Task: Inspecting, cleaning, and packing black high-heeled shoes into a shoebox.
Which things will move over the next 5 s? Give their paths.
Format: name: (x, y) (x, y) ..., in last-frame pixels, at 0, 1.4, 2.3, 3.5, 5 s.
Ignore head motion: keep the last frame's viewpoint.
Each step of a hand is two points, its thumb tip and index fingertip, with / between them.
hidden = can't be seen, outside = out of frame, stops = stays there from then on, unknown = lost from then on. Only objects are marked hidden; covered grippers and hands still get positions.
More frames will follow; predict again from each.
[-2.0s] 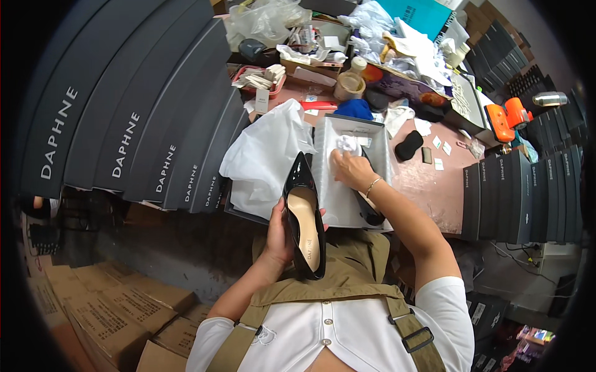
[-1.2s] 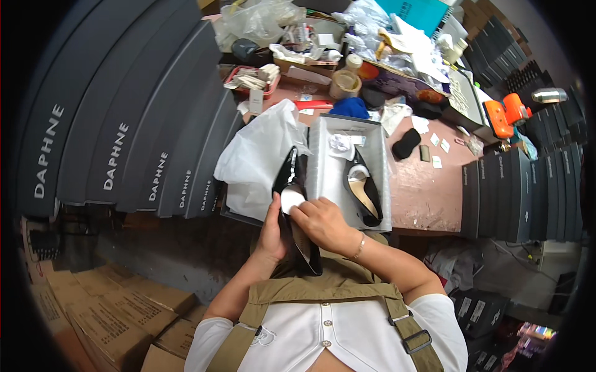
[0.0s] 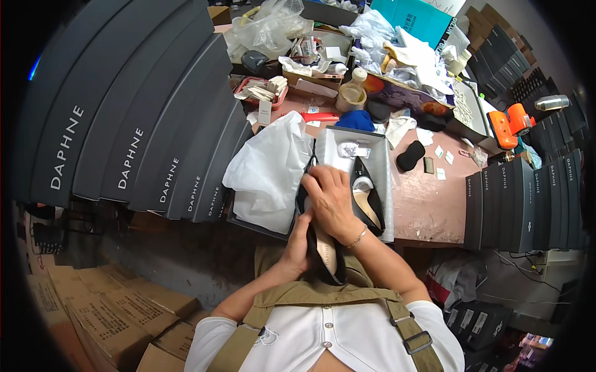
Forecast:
black patent high-heeled shoe: (318, 223) (317, 230) (321, 232) (309, 244) (306, 246)
white foam toe insert: (308, 203) (312, 212) (319, 221) (307, 234) (301, 230)
black polishing cloth: (410, 155) (410, 155) (410, 155) (344, 231) (337, 243)
left hand: (308, 209)/(319, 201) (310, 219)/(303, 201) (307, 181)/(330, 193) (289, 192)/(317, 200) (272, 192)/(306, 197)
right hand: (314, 193)/(307, 180) (314, 213)/(323, 176) (416, 161)/(420, 153) (347, 238)/(343, 229) (340, 251)/(337, 240)

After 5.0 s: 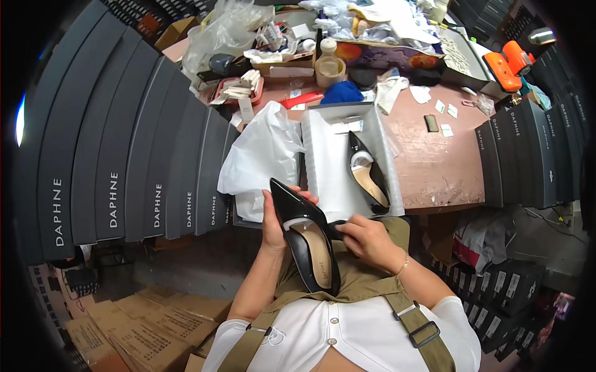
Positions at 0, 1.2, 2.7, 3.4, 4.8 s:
black patent high-heeled shoe: (306, 237) (287, 204) (283, 200) (318, 195) (307, 217)
white foam toe insert: (298, 222) (267, 178) (267, 169) (289, 174) hidden
black polishing cloth: (338, 229) (347, 190) (341, 220) (341, 241) (313, 214)
left hand: (260, 191)/(298, 187) (278, 197)/(303, 199) (280, 185)/(301, 172) (263, 182)/(289, 166) (284, 193)/(302, 192)
right hand: (345, 236)/(338, 226) (348, 194)/(346, 179) (340, 233)/(339, 201) (332, 238)/(327, 222) (315, 229)/(311, 223)

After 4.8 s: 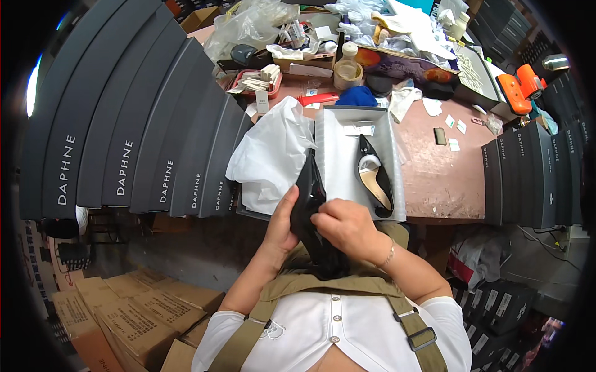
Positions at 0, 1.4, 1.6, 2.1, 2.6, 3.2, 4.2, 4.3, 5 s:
black patent high-heeled shoe: (312, 212) (420, 180) (422, 167) (356, 180) (415, 164) (367, 160) (367, 160) (367, 160) (318, 178)
black patent high-heeled shoe: (374, 178) (374, 175) (374, 169) (320, 185) (352, 161) (324, 199) (270, 186) (266, 173) (264, 149)
white foam toe insert: hidden (418, 163) (424, 147) (357, 162) (424, 151) hidden hidden hidden hidden
black polishing cloth: (319, 209) (415, 125) (415, 125) (415, 125) (415, 125) (415, 125) (337, 256) (358, 192) (333, 219)
left hand: (292, 186)/(310, 187) (363, 182)/(363, 180) (356, 187)/(349, 168) (298, 202)/(301, 183) (326, 183)/(316, 160) (330, 179)/(353, 180) (271, 173)/(291, 169) (271, 173)/(290, 171) (314, 183)/(339, 182)
right hand: (320, 223)/(317, 217) (432, 208)/(434, 182) (425, 198)/(437, 174) (363, 220)/(379, 185) (411, 194)/(417, 170) (375, 157)/(374, 133) (343, 237)/(333, 228) (354, 200)/(356, 178) (330, 217)/(326, 193)

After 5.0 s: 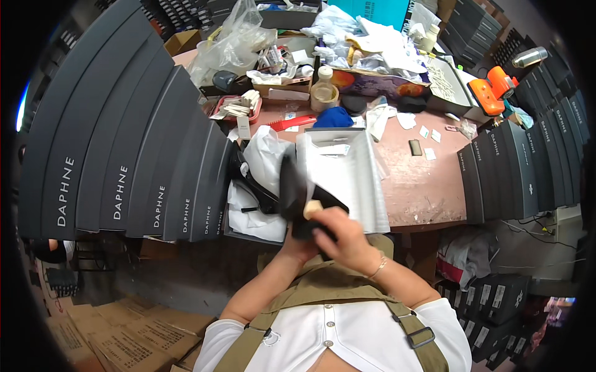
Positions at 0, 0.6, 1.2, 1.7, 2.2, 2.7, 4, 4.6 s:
black patent high-heeled shoe: (304, 197) (278, 214) (261, 214) (304, 186) (350, 170) (367, 191) (327, 180) (291, 180)
white foam toe insert: hidden (266, 201) (249, 213) hidden hidden hidden hidden hidden
black polishing cloth: (321, 234) (343, 222) (339, 244) (391, 142) stops
white shoe dust bag: (267, 156) (267, 156) (267, 156) (267, 156) (267, 156) (256, 156) (325, 178) (291, 174)
left hand: (300, 203)/(324, 200) (268, 208)/(281, 199) (263, 194)/(283, 196) (314, 210)/(333, 213) (330, 188)/(327, 179) (220, 130)/(222, 123) (337, 233)/(346, 224) (276, 204)/(283, 196)
right hand: (318, 232)/(313, 211) (353, 238)/(348, 218) (358, 236)/(343, 233) (331, 241)/(321, 203) (352, 221)/(351, 186) (401, 205)/(369, 197) (332, 191)/(319, 178) (286, 234)/(283, 206)

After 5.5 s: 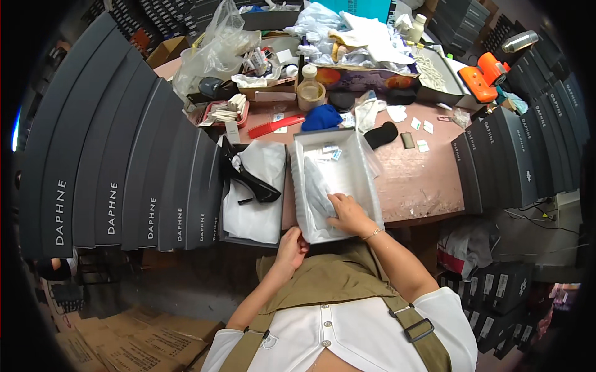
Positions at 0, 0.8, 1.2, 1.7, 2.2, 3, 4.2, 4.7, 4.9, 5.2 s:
black patent high-heeled shoe: (248, 178) (248, 178) (241, 174) (331, 168) (251, 233) (270, 245) (297, 209) (367, 181) (360, 176) (353, 176)
white shoe dust bag: (254, 197) (254, 197) (254, 197) (259, 194) (232, 197) (234, 206) (296, 208) (344, 180) (344, 183) (345, 186)
white ribbed foam sheet: (302, 189) (333, 187) (331, 183) (331, 183) (331, 183) (331, 183) (331, 183) (331, 183) hidden hidden
left hand: (297, 227)/(304, 232) (333, 194)/(330, 177) (252, 181)/(235, 175) (258, 139)/(253, 135) (256, 223)/(250, 234) (286, 189)/(286, 175) (263, 226)/(276, 213) (304, 179)/(284, 151) (346, 186)/(323, 171) (354, 186)/(332, 175)
right hand: (331, 219)/(330, 195) (353, 202)/(357, 180) (323, 219)/(330, 187) (358, 225)/(356, 193) (330, 219)/(304, 225) (359, 201)/(320, 204) (287, 230)/(279, 209) (348, 225)/(359, 185) (356, 196)/(368, 175) (366, 178)/(368, 177)

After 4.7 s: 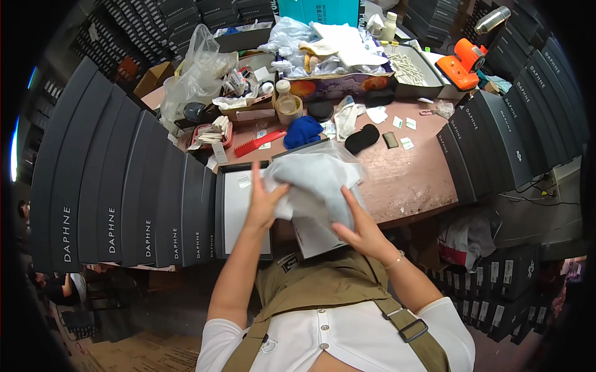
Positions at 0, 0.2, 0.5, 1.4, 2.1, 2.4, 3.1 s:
white shoe dust bag: (315, 186) (322, 191) (329, 193) hidden hidden hidden hidden
gray shoebox with white lining: (321, 200) (321, 200) (321, 200) (321, 200) (321, 200) (299, 209) (300, 205)
gray DAPHNE shoebox lid: (243, 211) (243, 211) (243, 211) (246, 210) (316, 182) (298, 202) (302, 199)
translucent white lining sheet: (354, 170) (354, 170) (361, 174) (301, 202) hidden hidden hidden
left hand: (291, 189)/(271, 164) (335, 193)/(312, 180) (343, 191)/(322, 183) (270, 232)/(265, 225) (280, 224)/(276, 207) (268, 211)/(267, 204) (259, 179)/(263, 177)
right hand: (336, 229)/(344, 189) (345, 201)/(355, 179) (356, 183)/(359, 181) (294, 225)/(296, 194) (353, 187)/(350, 173) (323, 203)/(331, 193) (327, 195)/(327, 193)

